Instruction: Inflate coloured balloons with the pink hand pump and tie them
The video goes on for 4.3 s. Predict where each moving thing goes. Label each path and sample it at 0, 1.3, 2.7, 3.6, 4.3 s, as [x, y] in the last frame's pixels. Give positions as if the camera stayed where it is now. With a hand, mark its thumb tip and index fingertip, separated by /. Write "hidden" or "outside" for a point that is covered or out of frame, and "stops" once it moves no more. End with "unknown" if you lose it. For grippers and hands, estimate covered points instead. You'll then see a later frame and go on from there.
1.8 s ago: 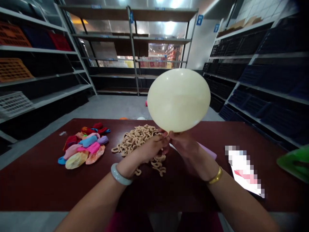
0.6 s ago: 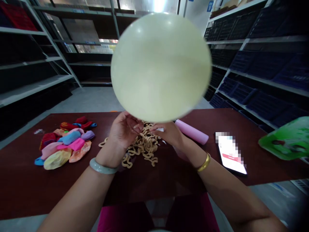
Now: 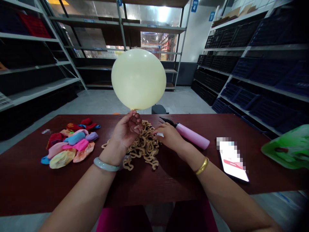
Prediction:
pale yellow balloon: [139, 79] [130, 91] [153, 103] [157, 93] [158, 84]
tan elastic band: hidden hidden hidden [140, 120] [154, 123]
left hand: [135, 113]/[134, 113] [136, 114]/[136, 113] [153, 123]/[153, 124] [148, 121]/[147, 122] [160, 126]/[157, 123]
right hand: [154, 137]/[152, 136] [147, 140]/[149, 139] [155, 129]/[151, 127] [157, 109]/[155, 124] [155, 123]/[157, 125]

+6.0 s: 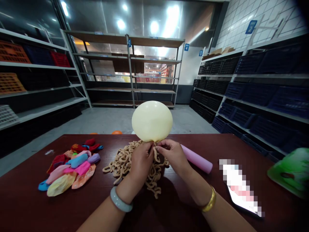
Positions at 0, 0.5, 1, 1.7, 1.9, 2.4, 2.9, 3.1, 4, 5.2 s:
pale yellow balloon: [152, 121] [152, 114] [147, 117] [154, 114] [145, 114] [150, 118] [150, 115] [152, 117] [150, 121] hidden
left hand: [155, 147]/[158, 146] [157, 145]/[160, 143] [157, 144]/[159, 141] [157, 146]/[159, 145] [157, 146]/[160, 149] [157, 146]/[160, 145] [156, 145]/[159, 148] [159, 146]/[160, 149] [159, 146]/[161, 149] [142, 148]/[146, 142]
right hand: [155, 147]/[157, 147] [161, 145]/[161, 146] [160, 145]/[158, 144] [159, 145]/[160, 147] [159, 144]/[159, 146] [159, 145]/[159, 146] [160, 140]/[160, 143] [161, 141]/[162, 143] [156, 143]/[156, 145] unknown

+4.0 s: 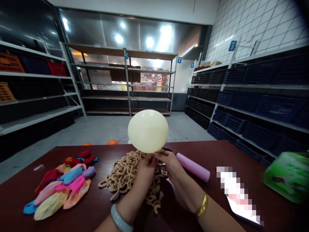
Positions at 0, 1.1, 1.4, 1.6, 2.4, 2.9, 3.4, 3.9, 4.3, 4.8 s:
purple balloon: [89, 172] [89, 172] [89, 172] [104, 162] [142, 136] [154, 142] [153, 151] [157, 152] [157, 152] [151, 155]
left hand: [158, 156]/[159, 158] [142, 159]/[146, 153] [134, 162]/[136, 155] [130, 158]/[130, 152] [139, 147]/[131, 135] [157, 156]/[157, 155] [158, 155]/[158, 153] [165, 161]/[164, 158] [160, 155]/[160, 159] [155, 153]/[155, 154]

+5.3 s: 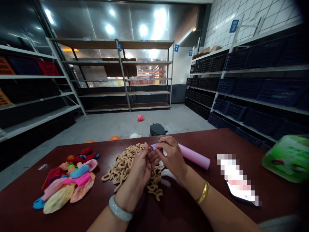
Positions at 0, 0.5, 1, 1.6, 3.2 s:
purple balloon: [153, 147] [144, 143] [129, 139] [128, 139] [134, 137]
pink hand pump: [190, 155] [190, 155] [165, 149] [164, 152] [164, 153]
left hand: [151, 145]/[154, 147] [145, 143]/[146, 141] [127, 140]/[127, 137] [133, 139]/[132, 136] [139, 139]/[139, 136]
right hand: [158, 148]/[156, 148] [162, 147]/[164, 139] [162, 153]/[163, 142] [160, 158]/[161, 148] [158, 159]/[160, 151]

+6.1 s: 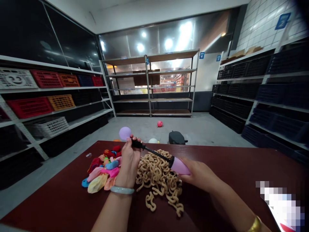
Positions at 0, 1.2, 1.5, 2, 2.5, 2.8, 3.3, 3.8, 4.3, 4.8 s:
purple balloon: [125, 133] [150, 138] [138, 139] [123, 137] [144, 140] [116, 138] [130, 140] [142, 141] [106, 138] [141, 136]
pink hand pump: [179, 166] [184, 165] [178, 165] [182, 167] [180, 166] [179, 168] [181, 167] [180, 166] [182, 161] [180, 164]
left hand: [131, 136]/[133, 136] [162, 145]/[164, 145] [151, 142]/[151, 143] [138, 138]/[139, 140] [160, 146]/[159, 147] [135, 139]/[136, 141] [148, 142]/[148, 145] [160, 146]/[159, 149] [130, 136]/[131, 139] [159, 145]/[159, 148]

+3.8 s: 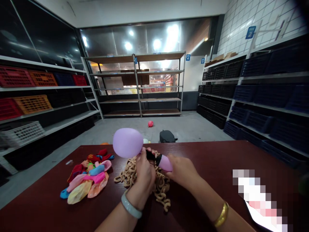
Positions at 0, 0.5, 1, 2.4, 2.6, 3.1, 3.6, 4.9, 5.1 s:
purple balloon: [128, 142] [88, 142] [127, 138] [124, 141] [118, 140] [84, 144] [123, 138] [122, 139] [113, 138]
left hand: [147, 147]/[147, 150] [115, 139]/[116, 142] [146, 146]/[146, 148] [148, 148]/[148, 151] [142, 145]/[141, 148] [118, 142]/[117, 144] [149, 147]/[149, 149] [146, 148]/[148, 151] [137, 144]/[141, 148]
right hand: [164, 170]/[168, 162] [167, 165]/[170, 155] [164, 167]/[169, 159] [166, 170]/[169, 162] [164, 171]/[168, 162] [167, 170]/[170, 161] [166, 170]/[170, 158] [165, 171]/[168, 163] [163, 172]/[166, 163]

